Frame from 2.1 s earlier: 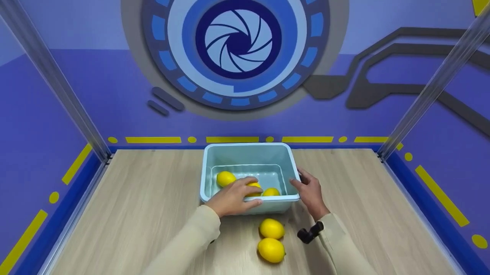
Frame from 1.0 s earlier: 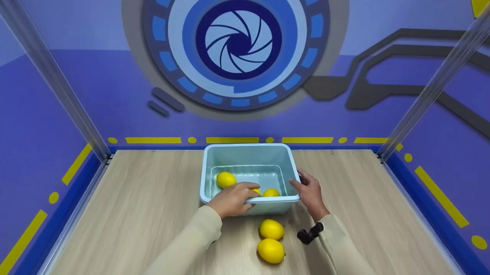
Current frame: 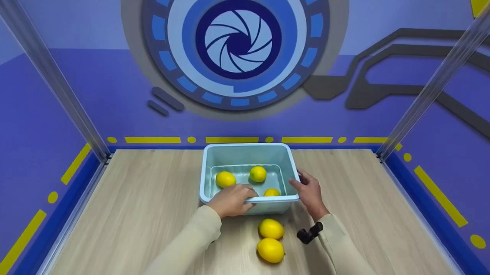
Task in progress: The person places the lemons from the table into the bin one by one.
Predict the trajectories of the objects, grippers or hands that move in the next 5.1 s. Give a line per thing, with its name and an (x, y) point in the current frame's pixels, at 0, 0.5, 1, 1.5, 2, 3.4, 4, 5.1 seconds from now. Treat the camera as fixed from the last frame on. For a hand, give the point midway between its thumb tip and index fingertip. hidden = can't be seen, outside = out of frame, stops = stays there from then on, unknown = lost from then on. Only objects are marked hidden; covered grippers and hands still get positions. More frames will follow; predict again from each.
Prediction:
left hand: (259, 205) (263, 203) (263, 204) (266, 203) (267, 206) (269, 215) (270, 220) (278, 233)

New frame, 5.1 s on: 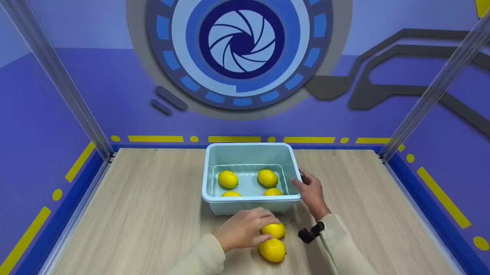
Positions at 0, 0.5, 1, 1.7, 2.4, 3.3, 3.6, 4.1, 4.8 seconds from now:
left hand: (279, 232) (280, 240) (281, 248) (280, 253) (282, 259) (281, 264) (281, 264) (281, 260) (280, 253)

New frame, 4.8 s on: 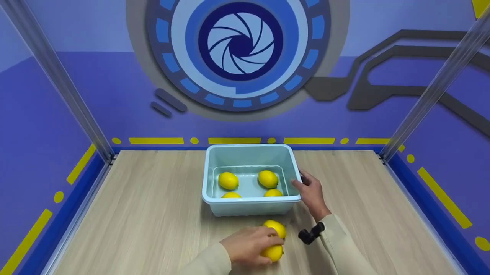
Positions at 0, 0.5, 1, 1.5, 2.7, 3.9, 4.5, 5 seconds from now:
yellow lemon: (270, 251) (270, 242) (269, 232) (267, 221) (264, 202) (262, 190) (262, 187) (261, 186)
left hand: (281, 254) (280, 245) (278, 236) (277, 225) (274, 204) (273, 196) stops

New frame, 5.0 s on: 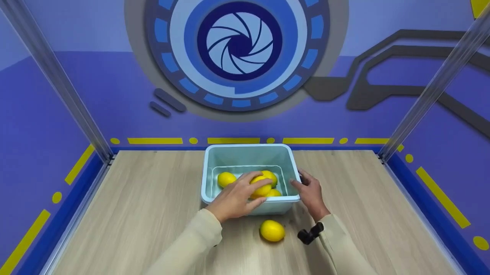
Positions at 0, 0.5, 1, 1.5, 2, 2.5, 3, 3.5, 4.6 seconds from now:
yellow lemon: (260, 186) (260, 185) (258, 185) (257, 187) (257, 190) (256, 191) stops
left hand: (273, 193) (272, 192) (271, 193) (269, 195) (270, 198) (269, 201) (269, 202) (268, 203) (274, 208)

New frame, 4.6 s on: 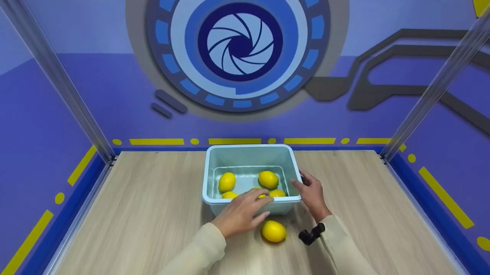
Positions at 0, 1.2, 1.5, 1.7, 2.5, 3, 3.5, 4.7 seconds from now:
left hand: (275, 208) (281, 234) (283, 236) (285, 237) (285, 236) (286, 236) (284, 239) (282, 243)

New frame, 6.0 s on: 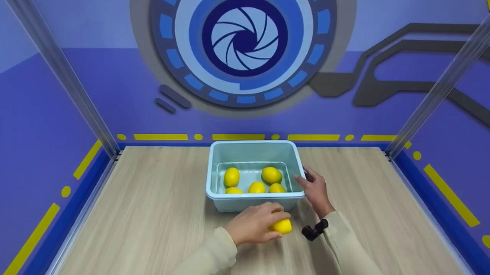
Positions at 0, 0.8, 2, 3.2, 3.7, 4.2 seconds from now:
yellow lemon: (280, 225) (278, 211) (272, 198) (269, 186) (265, 181) (263, 181)
left hand: (289, 229) (287, 215) (282, 202) (279, 189) (276, 186) (274, 184)

